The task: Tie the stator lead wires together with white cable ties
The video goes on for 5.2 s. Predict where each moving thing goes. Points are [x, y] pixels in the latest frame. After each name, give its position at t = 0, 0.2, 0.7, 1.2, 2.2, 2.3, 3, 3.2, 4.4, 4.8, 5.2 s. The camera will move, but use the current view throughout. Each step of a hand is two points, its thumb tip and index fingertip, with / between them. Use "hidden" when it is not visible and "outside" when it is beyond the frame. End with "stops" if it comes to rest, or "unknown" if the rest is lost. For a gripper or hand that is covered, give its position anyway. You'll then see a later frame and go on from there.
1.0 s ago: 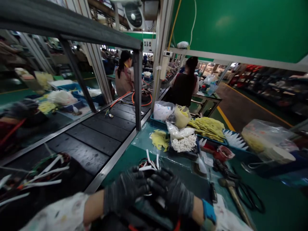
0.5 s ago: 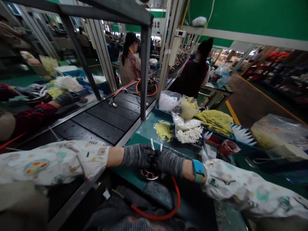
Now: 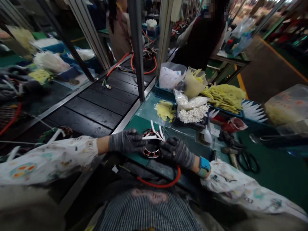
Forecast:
motor stator with white-sleeved leads and orange cable: [152, 144] [155, 146] [152, 145] [160, 149] [160, 152] [161, 153] [153, 144] stops
right hand: [159, 152]/[157, 154] [170, 155]/[169, 147] [178, 148]/[178, 141] [177, 163]/[172, 154] [173, 171]/[166, 164] [174, 170]/[168, 163] [179, 143]/[174, 143] unknown

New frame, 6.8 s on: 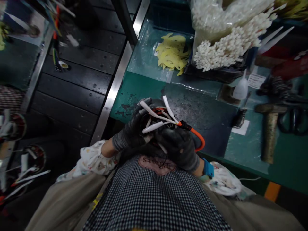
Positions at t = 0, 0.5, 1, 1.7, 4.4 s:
motor stator with white-sleeved leads and orange cable: [158, 122] [168, 127] [165, 126] [178, 121] [165, 102]
left hand: [156, 139]/[154, 108] [168, 144]/[175, 112] [167, 146]/[169, 110] [179, 131]/[182, 101] [165, 119]/[166, 114]
right hand: [162, 139]/[154, 136] [171, 127]/[175, 108] unknown

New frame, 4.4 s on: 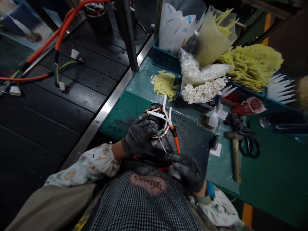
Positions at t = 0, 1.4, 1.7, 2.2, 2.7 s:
left hand: [156, 138]/[158, 133] [159, 136]/[158, 135] [159, 136]/[161, 132] [161, 136]/[161, 133] [141, 128]/[152, 131]

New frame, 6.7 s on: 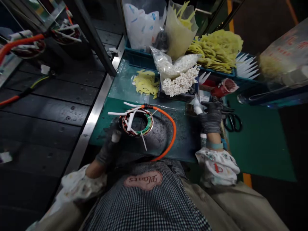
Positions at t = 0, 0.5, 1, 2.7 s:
motor stator with white-sleeved leads and orange cable: hidden [140, 121] [143, 136] [163, 125]
small translucent glue bottle with nozzle: [197, 105] [175, 130] [156, 151] [178, 130]
right hand: [195, 107]/[200, 104] [173, 131]/[173, 126] [153, 153]/[151, 144] [172, 129]/[172, 127]

